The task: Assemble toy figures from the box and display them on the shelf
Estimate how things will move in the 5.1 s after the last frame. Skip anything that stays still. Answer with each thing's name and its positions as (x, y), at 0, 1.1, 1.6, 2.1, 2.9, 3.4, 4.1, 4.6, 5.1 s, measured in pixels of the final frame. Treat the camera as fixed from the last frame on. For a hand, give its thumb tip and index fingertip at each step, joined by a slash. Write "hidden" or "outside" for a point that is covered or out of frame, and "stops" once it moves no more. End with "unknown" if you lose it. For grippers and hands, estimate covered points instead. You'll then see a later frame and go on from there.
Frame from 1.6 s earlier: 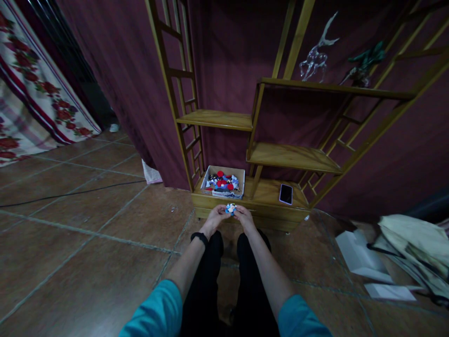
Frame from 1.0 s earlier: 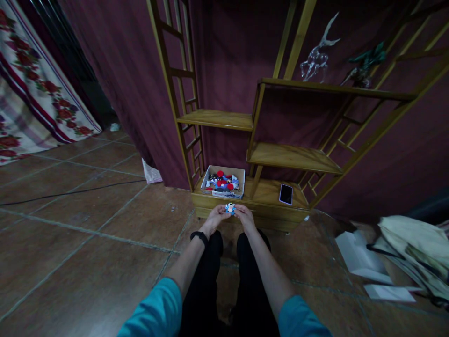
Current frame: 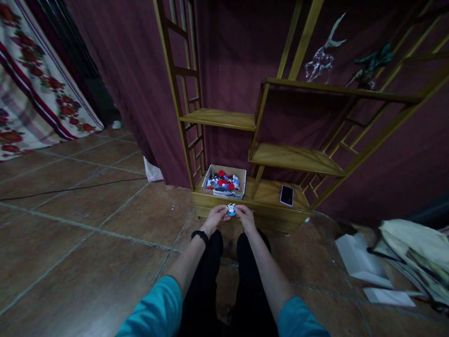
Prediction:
left hand: (230, 209)/(229, 209) (230, 210)/(228, 210) (231, 211)/(229, 210) (232, 212)/(229, 210) (232, 212)/(229, 209) (232, 211)/(230, 210) (236, 217)/(233, 211) (232, 219)/(234, 212) (230, 220)/(236, 212)

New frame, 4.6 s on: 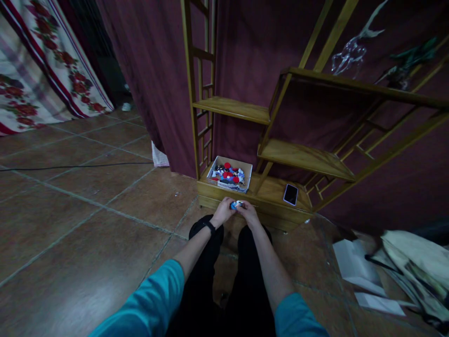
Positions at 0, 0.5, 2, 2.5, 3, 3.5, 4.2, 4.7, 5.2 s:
left hand: (235, 211)/(237, 204) (232, 211)/(239, 205) (233, 212)/(238, 206) (236, 210)/(234, 204) (238, 210)/(238, 203) (238, 210)/(234, 202) (241, 212)/(236, 205) (245, 211)/(243, 205) (244, 209)/(244, 204)
right hand: (236, 207)/(238, 203) (236, 209)/(238, 204) (236, 208)/(238, 204) (237, 204)/(238, 203) (239, 202)/(239, 203) (239, 205)/(240, 205) (241, 207)/(242, 207) (246, 207)/(245, 206) (246, 209)/(245, 204)

